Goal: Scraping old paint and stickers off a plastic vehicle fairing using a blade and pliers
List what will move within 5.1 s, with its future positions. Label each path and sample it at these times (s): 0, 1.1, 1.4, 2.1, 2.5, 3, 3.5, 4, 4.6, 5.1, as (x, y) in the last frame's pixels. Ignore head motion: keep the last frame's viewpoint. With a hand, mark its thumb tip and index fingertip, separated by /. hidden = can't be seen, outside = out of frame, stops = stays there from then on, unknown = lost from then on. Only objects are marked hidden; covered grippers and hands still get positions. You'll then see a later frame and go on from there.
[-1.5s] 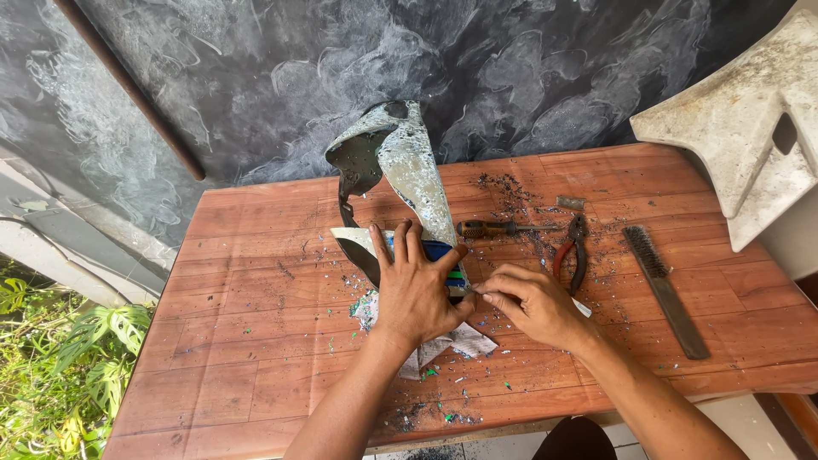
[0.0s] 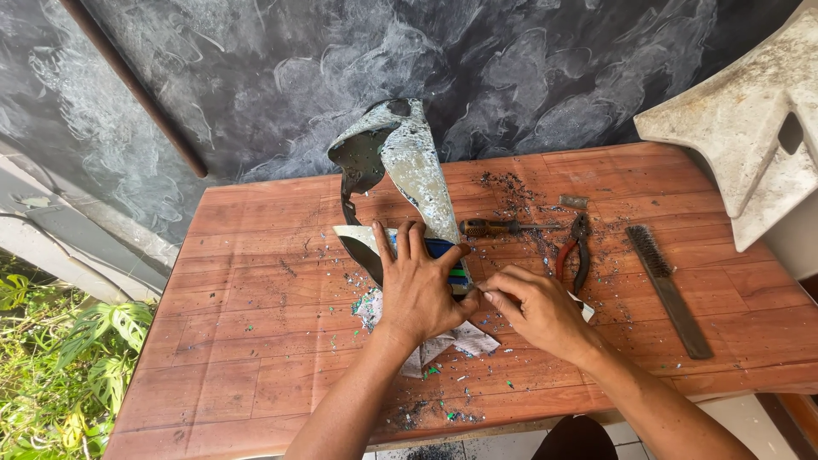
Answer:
small scraping blade: (477, 289) (476, 286) (483, 271) (468, 273) stops
left hand: (472, 297)/(462, 251) (470, 296)/(462, 247) (477, 311)/(460, 236) (477, 313)/(468, 260) (472, 314)/(469, 259) (473, 312)/(471, 266) stops
right hand: (491, 291)/(482, 291) (487, 290)/(477, 284) (499, 272)/(486, 272) (478, 268)/(473, 267) stops

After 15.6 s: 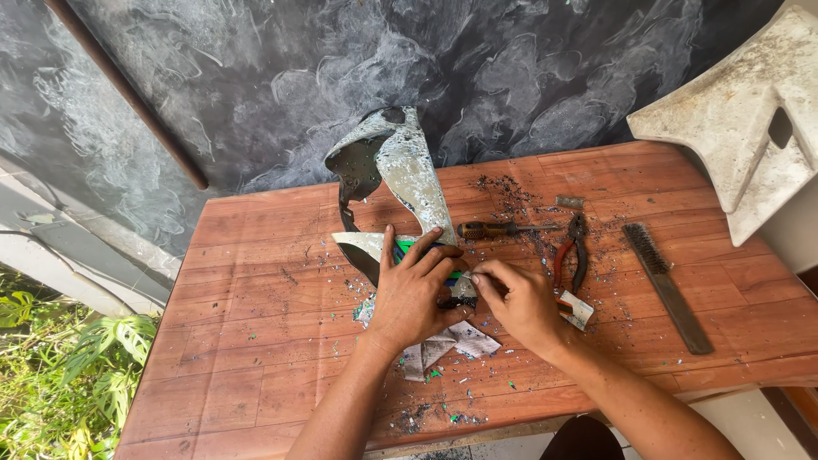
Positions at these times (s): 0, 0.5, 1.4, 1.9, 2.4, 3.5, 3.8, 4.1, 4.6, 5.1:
small scraping blade: (467, 275) (462, 281) (465, 275) (456, 287) (481, 263) (462, 289) stops
left hand: (468, 310)/(462, 272) (470, 310)/(460, 279) (469, 311)/(462, 273) (466, 306)/(452, 282) (464, 280)/(440, 240) (458, 295)/(437, 242) (456, 288)/(436, 240) (457, 297)/(436, 240) (454, 291)/(436, 240) (454, 298)/(435, 240)
right hand: (484, 277)/(476, 271) (475, 284)/(469, 281) (480, 279)/(474, 275) (467, 286)/(461, 284) (495, 266)/(482, 255) (477, 291)/(465, 290) (475, 294)/(463, 291) (479, 292)/(468, 293) stops

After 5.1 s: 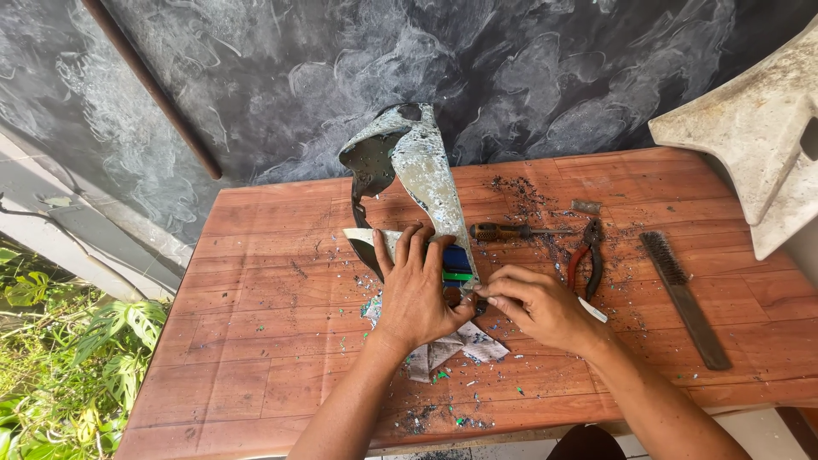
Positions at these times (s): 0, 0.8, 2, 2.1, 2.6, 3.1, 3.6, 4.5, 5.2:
small scraping blade: (476, 291) (476, 291) (473, 289) (473, 290) (475, 291) (471, 289) (473, 289) (465, 289) (458, 295)
left hand: (467, 300)/(451, 241) (465, 300)/(452, 241) (464, 293)/(452, 242) (465, 291)/(452, 242) (462, 299)/(450, 242) (461, 293)/(451, 243) (465, 298)/(448, 237) (456, 293)/(445, 236) (451, 304)/(445, 238)
right hand: (492, 295)/(483, 296) (491, 296)/(486, 298) (487, 292)/(480, 295) (486, 293)/(479, 296) (485, 288)/(480, 293) (483, 289)/(477, 292) (485, 289)/(480, 292) (480, 290)/(475, 294) (474, 302)/(469, 304)

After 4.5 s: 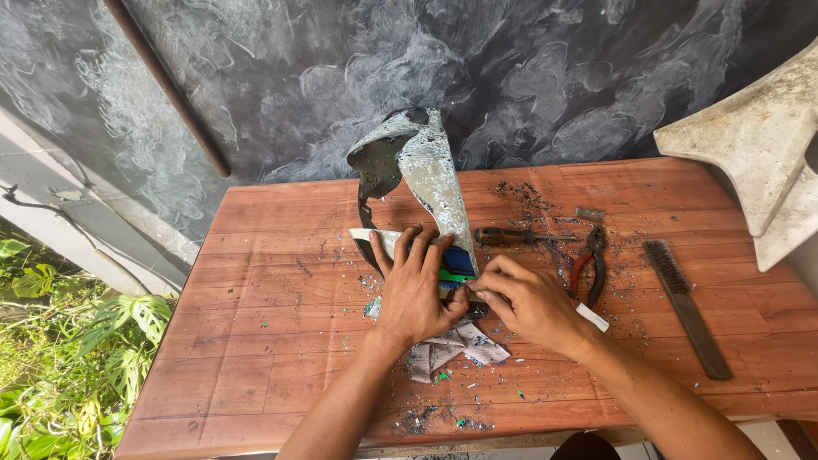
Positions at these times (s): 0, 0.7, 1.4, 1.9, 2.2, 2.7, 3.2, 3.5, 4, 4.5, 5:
small scraping blade: (469, 291) (463, 297) (465, 300) (463, 300) (462, 301) (463, 300) (477, 293) (473, 285) (484, 264) (479, 294) (477, 295)
left hand: (461, 295)/(451, 238) (455, 305)/(451, 240) (460, 304)/(451, 237) (461, 304)/(450, 238) (460, 304)/(450, 237) (459, 299)/(449, 237) (443, 268)/(452, 238) (449, 292)/(453, 238) (458, 294)/(453, 238) (474, 300)/(453, 235) (469, 302)/(454, 235)
right hand: (484, 293)/(479, 296) (478, 303)/(473, 305) (475, 310)/(471, 306) (475, 310)/(469, 303) (472, 312)/(472, 307) (470, 315)/(473, 307) (493, 293)/(481, 287) (486, 289)/(474, 279) (497, 270)/(479, 257) (491, 297)/(484, 294) (492, 297)/(484, 296)

